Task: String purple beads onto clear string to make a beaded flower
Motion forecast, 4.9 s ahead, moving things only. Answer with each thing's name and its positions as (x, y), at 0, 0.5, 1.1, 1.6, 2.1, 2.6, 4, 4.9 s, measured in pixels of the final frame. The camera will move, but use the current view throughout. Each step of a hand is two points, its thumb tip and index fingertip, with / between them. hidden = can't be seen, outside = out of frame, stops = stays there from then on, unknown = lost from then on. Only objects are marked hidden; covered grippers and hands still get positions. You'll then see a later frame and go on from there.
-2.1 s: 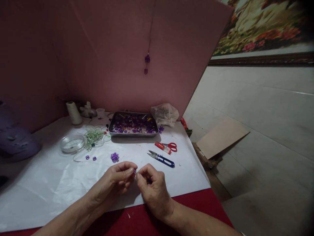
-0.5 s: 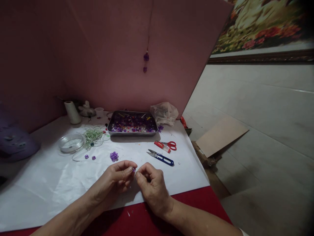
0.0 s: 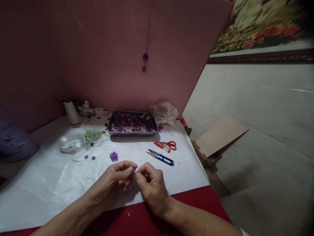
clear string: (135, 174) (135, 174) (135, 167) (134, 182) (137, 183) (138, 177) (139, 177) (141, 177)
left hand: (136, 167)/(136, 168) (136, 166)/(136, 168) (132, 165)/(134, 164) (139, 169)/(136, 176) (139, 170)/(135, 179) (138, 166)/(135, 171) (138, 168)/(134, 174) (142, 170)/(136, 178)
right hand: (138, 174)/(138, 181) (138, 173)/(139, 181) (138, 167)/(138, 172) (137, 165)/(136, 168) (136, 166)/(136, 169) (142, 162)/(137, 163) (140, 167)/(140, 171) (141, 162)/(141, 168)

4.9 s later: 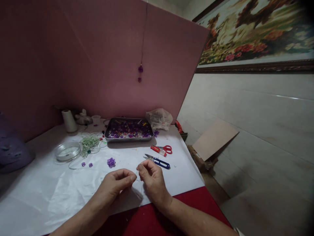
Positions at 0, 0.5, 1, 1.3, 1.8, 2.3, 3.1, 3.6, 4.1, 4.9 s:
red lighter: (158, 151) (158, 151) (158, 151) (156, 150) (139, 172) (141, 173) (143, 169) stops
left hand: (139, 173)/(134, 181) (136, 171)/(132, 179) (133, 169)/(131, 176) (132, 168)/(130, 175) (130, 164)/(127, 171) (132, 167)/(129, 174) (132, 167)/(129, 174) (136, 169)/(132, 178) stops
right hand: (139, 165)/(138, 172) (137, 170)/(138, 178) (161, 150)/(159, 150) (161, 151)/(158, 152) (141, 160)/(140, 179) (142, 161)/(142, 182) (144, 157)/(143, 179) (143, 159)/(143, 181) (145, 156)/(143, 179) (146, 155)/(144, 177)

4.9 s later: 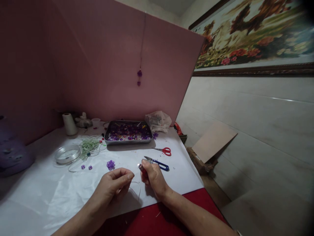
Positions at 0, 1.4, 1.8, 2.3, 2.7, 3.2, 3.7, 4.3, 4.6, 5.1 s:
red lighter: (143, 170) (151, 159) stops
clear string: (137, 183) (139, 183) (139, 182) (138, 182) (129, 182) (130, 182) (135, 183) (134, 182) (135, 183) (133, 182)
left hand: (135, 171)/(132, 179) (137, 172)/(132, 181) (139, 175)/(132, 185) (134, 172)/(131, 178) (133, 171)/(132, 171) (130, 170)/(128, 172) (131, 171)/(130, 170) (133, 171)/(132, 172) stops
right hand: (146, 157)/(144, 179) (144, 162)/(140, 175) (138, 168)/(144, 179) (144, 160)/(142, 165) (130, 180)/(130, 165) (130, 171)/(132, 175) (134, 169)/(137, 175) (134, 175)/(136, 182) (138, 170)/(135, 177) (133, 173)/(132, 178)

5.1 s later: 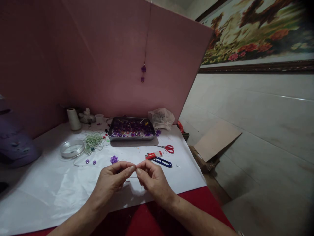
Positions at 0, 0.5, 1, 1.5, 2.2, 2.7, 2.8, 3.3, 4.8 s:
right hand: (136, 169)/(136, 173) (139, 167)/(141, 172) (140, 169)/(141, 176) (139, 174)/(139, 180) (140, 174)/(140, 180) (139, 175)/(140, 182) (139, 175)/(140, 182) (139, 175)/(140, 181) (140, 174)/(137, 180)

